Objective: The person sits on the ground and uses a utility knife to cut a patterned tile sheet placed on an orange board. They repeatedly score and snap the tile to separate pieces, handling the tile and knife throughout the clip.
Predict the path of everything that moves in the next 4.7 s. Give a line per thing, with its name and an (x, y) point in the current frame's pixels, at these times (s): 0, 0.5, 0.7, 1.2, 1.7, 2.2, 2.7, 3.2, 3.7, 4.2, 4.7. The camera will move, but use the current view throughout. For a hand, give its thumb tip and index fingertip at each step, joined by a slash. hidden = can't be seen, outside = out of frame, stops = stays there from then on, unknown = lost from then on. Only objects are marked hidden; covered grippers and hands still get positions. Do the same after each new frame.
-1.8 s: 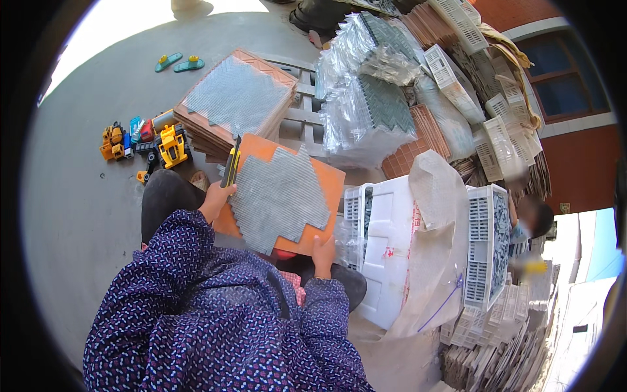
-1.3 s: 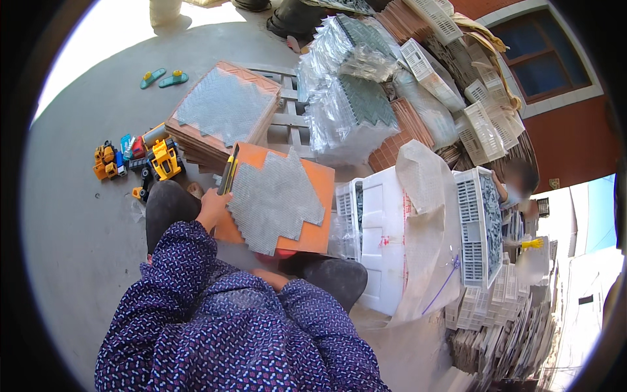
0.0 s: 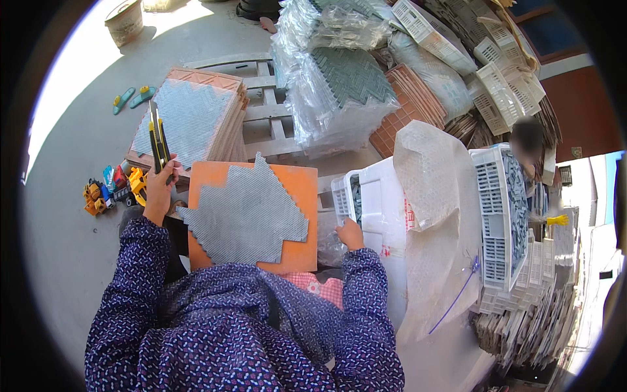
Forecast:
yellow and black utility knife: (158, 140) (210, 187) (264, 193) (245, 141) (234, 134) (203, 105) (207, 112) (212, 117) (213, 118) (214, 117) (209, 108)
clear plastic film sheet: (331, 240) (330, 232) (332, 224) (260, 236) (297, 160) (375, 158) (363, 78) (351, 93) (349, 91) (345, 88) (344, 90)
left hand: (170, 160)/(174, 155) (217, 221)/(222, 210) (261, 238)/(274, 214) (245, 191)/(248, 183) (236, 164)/(239, 155) (212, 130)/(215, 121) (215, 132)/(219, 126) (219, 138)/(223, 130) (219, 139)/(224, 132) (218, 139)/(223, 132) (214, 130)/(222, 126)
right hand: (337, 225)/(341, 227) (342, 207)/(347, 208) (342, 206)/(350, 203) (349, 217)/(345, 189) (228, 218)/(255, 181) (384, 122)/(391, 113) (339, 82)/(342, 71) (344, 95)/(354, 86) (349, 95)/(350, 83) (327, 111)/(337, 86) (320, 114)/(322, 96)

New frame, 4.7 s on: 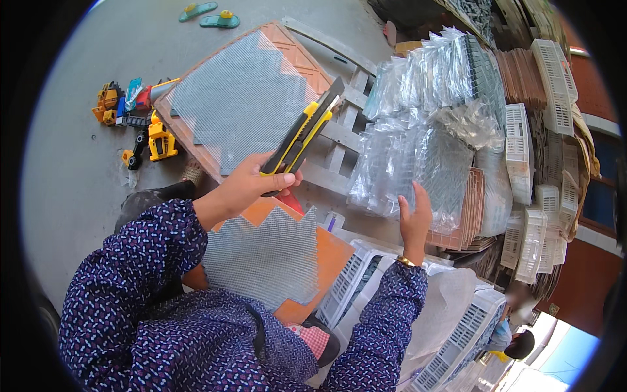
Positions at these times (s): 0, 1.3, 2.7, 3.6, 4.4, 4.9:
yellow and black utility knife: (302, 135) (257, 169) (266, 172) (288, 198) (249, 133) (235, 128)
gray herringbone tile sheet with mesh backing: (263, 257) (298, 307) (272, 245) (263, 276) (283, 367) (302, 329)
left hand: (295, 180)/(303, 166) (262, 191)/(271, 200) (259, 201)/(259, 203) (272, 229)/(276, 224) (253, 157)/(257, 164) (243, 147)/(250, 155)
right hand: (399, 198)/(412, 182) (317, 337)/(327, 325) (285, 296)/(291, 290) (287, 256)/(291, 241) (326, 371)/(323, 361) (347, 334)/(347, 324)

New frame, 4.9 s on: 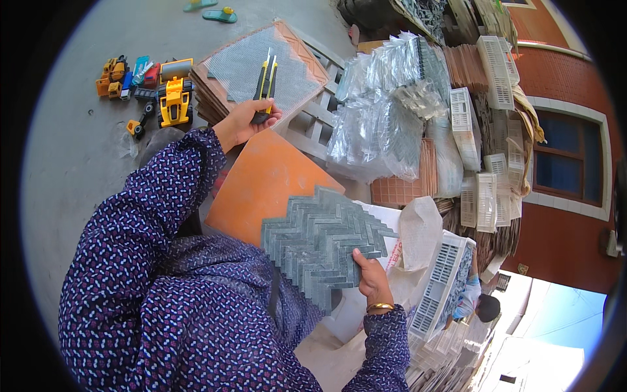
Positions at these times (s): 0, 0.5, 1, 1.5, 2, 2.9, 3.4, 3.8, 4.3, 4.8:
yellow and black utility knife: (265, 87) (268, 86) (262, 84) (270, 74) (286, 92) (288, 102) stops
gray herringbone tile sheet with mesh backing: (321, 243) (311, 249) (340, 218) (380, 202) (423, 146) (397, 137) (399, 136) stops
left hand: (271, 100)/(274, 107) (273, 100)/(278, 109) (268, 97)/(272, 107) (274, 88)/(278, 98) (287, 107)/(288, 114) (288, 120)/(287, 126) (289, 121)/(288, 127) (290, 123)/(288, 130) (290, 122)/(288, 129) (293, 120)/(293, 127)
right hand: (354, 250)/(349, 247) (344, 254)/(338, 248) (353, 242)/(354, 234) (396, 224)/(405, 213) (443, 155)/(440, 152) (395, 156)/(411, 164) (390, 160)/(398, 154) (394, 157)/(400, 150) (375, 135)/(394, 129) (381, 151)/(393, 149)

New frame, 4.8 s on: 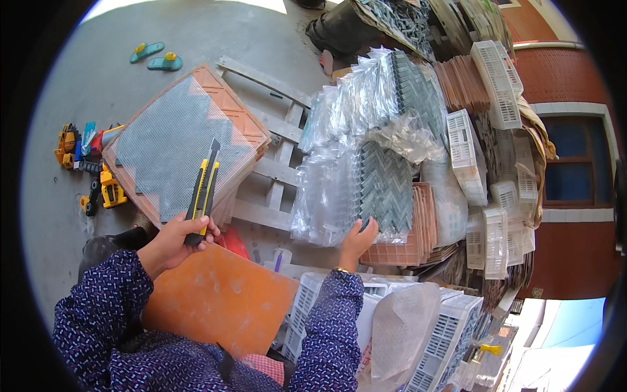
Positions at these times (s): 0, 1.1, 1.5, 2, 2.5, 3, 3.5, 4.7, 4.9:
yellow and black utility knife: (203, 191) (206, 191) (206, 193) (207, 192) (206, 191) (240, 236) (274, 345) (264, 335) (264, 336)
gray herringbone tile sheet with mesh backing: (176, 142) (176, 142) (176, 142) (176, 142) (176, 142) (176, 142) (176, 142) (185, 138) (189, 139)
left hand: (206, 217)/(210, 224) (209, 216)/(212, 223) (209, 219)/(212, 225) (209, 220)/(213, 226) (209, 218)/(212, 222) (239, 269)/(237, 269) (217, 286)/(218, 273) (152, 140)/(152, 138) (159, 138)/(155, 138)
right hand: (357, 219)/(374, 213) (360, 221)/(374, 222) (360, 234)/(371, 230) (364, 229)/(374, 226) (360, 221)/(369, 219) (291, 261)/(298, 243) (256, 341)/(260, 338) (257, 331)/(262, 328) (257, 332)/(261, 329)

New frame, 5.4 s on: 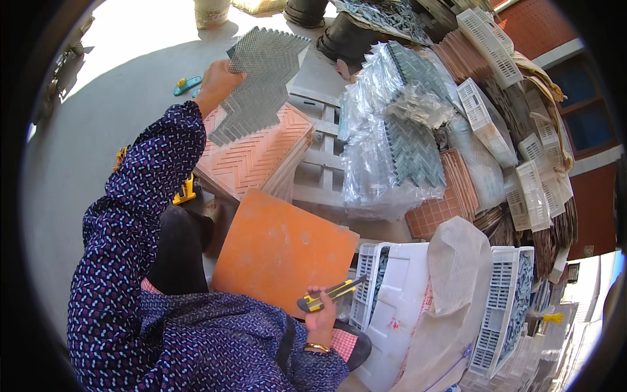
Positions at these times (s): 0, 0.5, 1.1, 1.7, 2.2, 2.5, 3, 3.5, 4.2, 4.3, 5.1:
yellow and black utility knife: (329, 294) (360, 301) (354, 287) (357, 268) (356, 281) (340, 258) (276, 230) (273, 223) (263, 232) (262, 230) (260, 235)
gray herringbone tile sheet with mesh backing: (257, 81) (310, 210) (291, 251) (297, 250) (297, 250) (295, 248) (301, 242) stops
left hand: (244, 78)/(240, 74) (284, 180)/(288, 173) (257, 248)/(258, 243) (242, 248)/(240, 245) (247, 230)/(243, 224) (255, 204)/(256, 196) (262, 207)/(261, 204) (267, 206)/(265, 206) (265, 206)/(265, 206) (266, 205)/(264, 205) (259, 200)/(258, 200)
right hand: (321, 293)/(325, 289) (355, 297)/(356, 293) (345, 286)/(346, 284) (349, 270)/(354, 270) (346, 286)/(352, 285) (333, 269)/(338, 264) (273, 233)/(282, 212) (272, 227)/(278, 206) (262, 235)/(270, 216) (260, 236)/(269, 217) (258, 239)/(266, 221)

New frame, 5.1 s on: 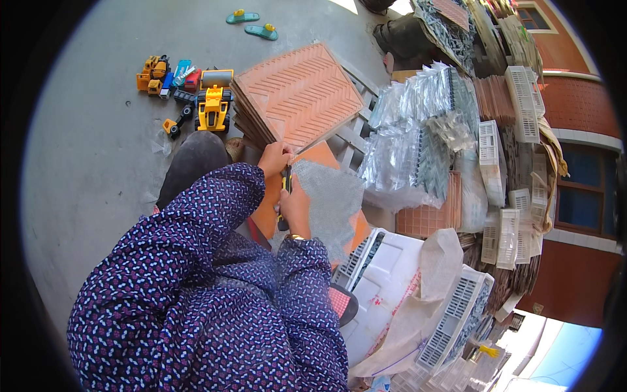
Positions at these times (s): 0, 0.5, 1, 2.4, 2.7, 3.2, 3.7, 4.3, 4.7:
yellow and black utility knife: (285, 188) (300, 220) (294, 189) (289, 181) (296, 194) (299, 197) (304, 203) (299, 217) (289, 222)
left hand: (289, 154)/(288, 153) (255, 156)/(254, 156) (272, 182)/(271, 182) (285, 187)/(279, 190) stops
right hand: (284, 192)/(294, 176) (299, 220)/(312, 200) (297, 202)/(298, 178) (304, 202)/(294, 183) (309, 210)/(300, 193) (311, 212)/(302, 194) (311, 211)/(305, 193) (299, 219)/(300, 199) (287, 226)/(294, 207)

